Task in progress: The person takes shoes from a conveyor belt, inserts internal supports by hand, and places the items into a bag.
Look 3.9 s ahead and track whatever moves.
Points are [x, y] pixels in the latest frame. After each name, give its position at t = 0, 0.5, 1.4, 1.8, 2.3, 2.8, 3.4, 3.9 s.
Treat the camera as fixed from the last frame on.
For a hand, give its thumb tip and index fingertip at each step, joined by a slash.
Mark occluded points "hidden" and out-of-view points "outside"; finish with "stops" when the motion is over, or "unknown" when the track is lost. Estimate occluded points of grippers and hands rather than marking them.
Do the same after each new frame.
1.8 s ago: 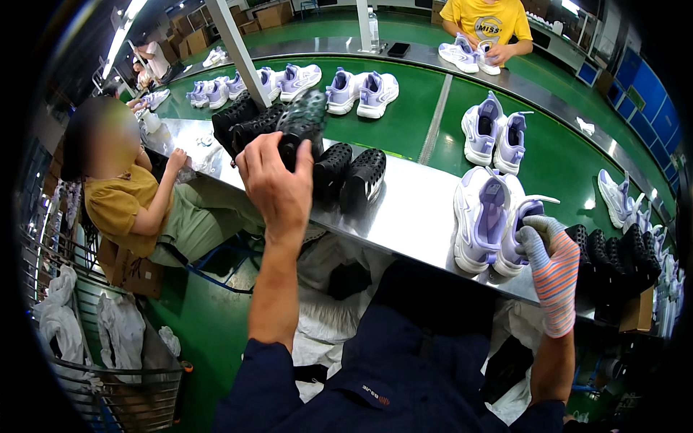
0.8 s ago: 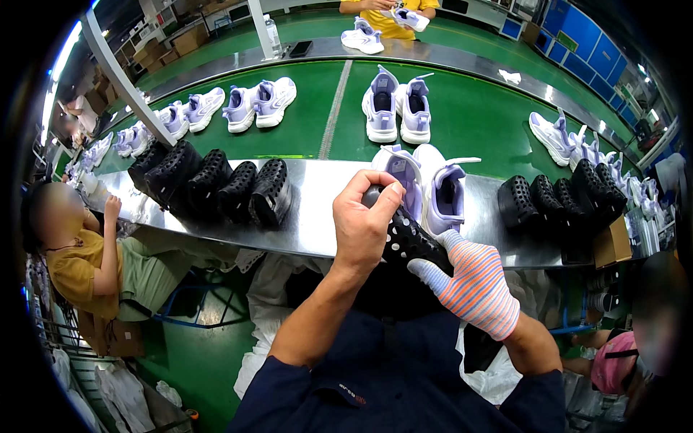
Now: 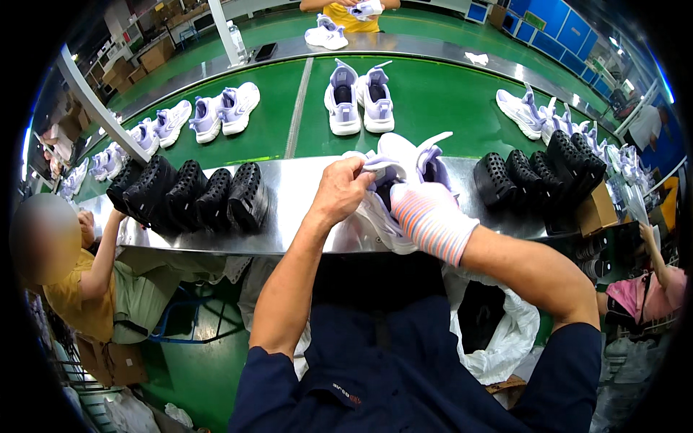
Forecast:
white and lavender sneaker: [379, 208] [383, 200] [374, 195] [386, 182] [401, 157] [408, 95] [403, 106] [403, 106]
white and lavender sneaker: [422, 168] [422, 168] [422, 168] [422, 168] [436, 173] [438, 113] stops
white and lavender sneaker: [556, 122] [556, 122] [556, 122] [556, 122] [556, 122] [556, 122] [556, 122] [551, 139]
black perforated shoe support: [387, 195] [385, 190] [373, 184] hidden hidden hidden hidden hidden
left hand: [371, 177]/[371, 176] [370, 190]/[341, 162] [370, 195]/[345, 169] [395, 229]/[408, 203] [437, 204]/[427, 189] [433, 130]/[428, 111] [437, 181]/[441, 170] [440, 188]/[445, 177]
right hand: [400, 211]/[404, 206] [392, 195]/[407, 187] [381, 196]/[397, 193] [435, 197]/[441, 194] [457, 219]/[464, 210] [449, 229]/[453, 222] [481, 115]/[484, 119] [551, 125]/[554, 131]

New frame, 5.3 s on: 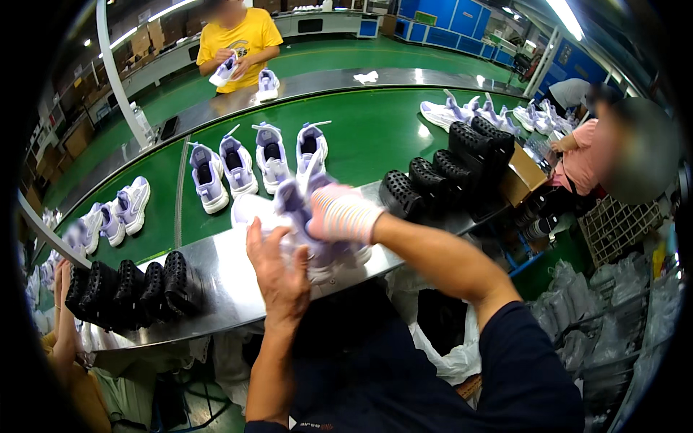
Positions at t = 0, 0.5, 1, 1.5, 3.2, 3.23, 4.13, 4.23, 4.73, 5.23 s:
white and lavender sneaker: [265, 225] [279, 254] stops
white and lavender sneaker: [325, 222] [312, 244] [321, 243] [350, 245] [358, 219] [358, 219] [373, 239] [378, 240] [393, 224] [379, 216]
black perforated shoe support: [463, 141] [463, 141] [455, 157] [372, 220] [409, 256] [405, 248] [387, 219] [394, 218] [388, 209] [372, 204]
left hand: [309, 245]/[283, 226] [261, 250]/[254, 235] [301, 207]/[287, 211] [329, 209]/[324, 214] [414, 273]/[415, 275] [411, 268]/[413, 270] [345, 202]/[342, 203] [348, 203]/[348, 203] [374, 205]/[366, 190] [366, 214]/[343, 193]
right hand: [313, 220]/[323, 220] [459, 177]/[477, 163] [469, 172]/[483, 160] [389, 206]/[401, 218] [458, 211]/[458, 196] [454, 224]/[455, 210] [395, 220]/[420, 221] [400, 218]/[426, 219] [399, 215]/[405, 208] [387, 214]/[390, 212]

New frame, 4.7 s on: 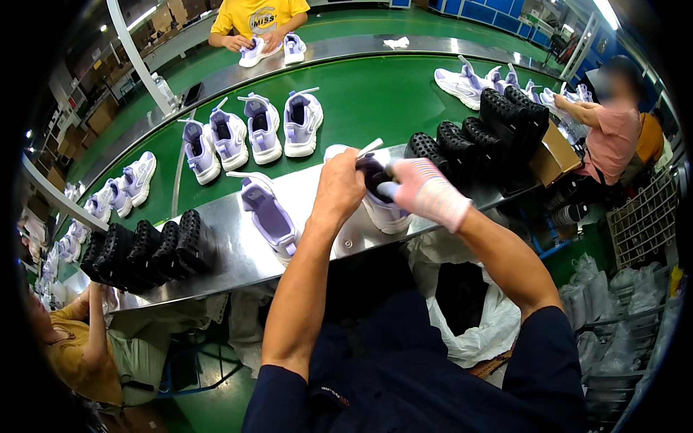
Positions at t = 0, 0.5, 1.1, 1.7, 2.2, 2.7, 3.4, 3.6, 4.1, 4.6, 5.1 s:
white and lavender sneaker: [270, 216] [270, 216] [315, 182] [313, 187] [313, 187] [313, 187] [330, 198] [334, 206] [327, 202] [321, 197] [317, 195]
white and lavender sneaker: [379, 197] [369, 187] [360, 187] [367, 169] stops
black perforated shoe support: [143, 249] [143, 249] [143, 249] [148, 246] [331, 231] [323, 265] [354, 191] [332, 180] [319, 181] [318, 184] hidden
left hand: [360, 175]/[354, 158] [356, 184]/[334, 160] [341, 212]/[323, 212] [148, 250]/[132, 255] [337, 278]/[307, 261] [314, 235]/[291, 208] [316, 166]/[314, 168] [319, 171]/[317, 174] [309, 169]/[309, 168] [310, 198]/[289, 182] [312, 196]/[291, 182]
right hand: [386, 187]/[397, 179] [380, 185]/[386, 183] [369, 181]/[379, 181] [418, 203]/[411, 201] [357, 245]/[331, 240] [338, 302]/[343, 254] [359, 191]/[375, 185] [349, 196]/[353, 189] [325, 189]/[330, 180] [330, 187]/[334, 185] [327, 187]/[336, 173]

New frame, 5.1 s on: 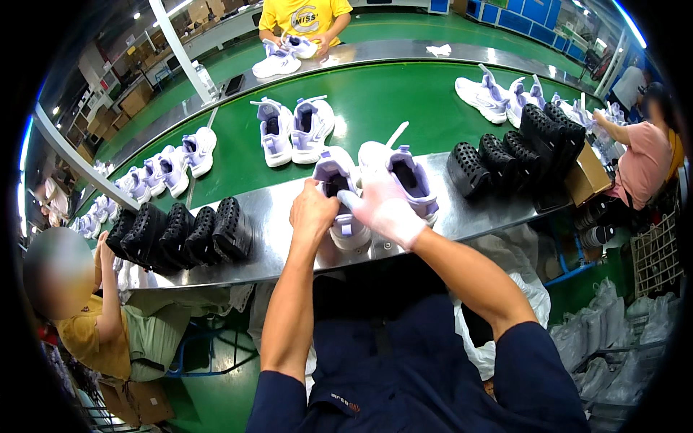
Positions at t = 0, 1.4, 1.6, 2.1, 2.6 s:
white and lavender sneaker: [276, 133] [276, 133] [272, 126] [297, 113] [291, 127]
white and lavender sneaker: [312, 129] [312, 129] [310, 127] [328, 120] [321, 123]
white and lavender sneaker: [342, 198] [350, 121] [350, 121] [350, 121] [348, 104]
white and lavender sneaker: [405, 179] [405, 179] [405, 179] [405, 179] [391, 109]
left hand: [336, 199]/[317, 183] [338, 142]/[335, 119] [293, 156]/[288, 136] [325, 137]/[313, 126] [381, 134]/[373, 119]
right hand: [350, 193]/[361, 179] [426, 210]/[428, 206] [423, 211]/[426, 208] stops

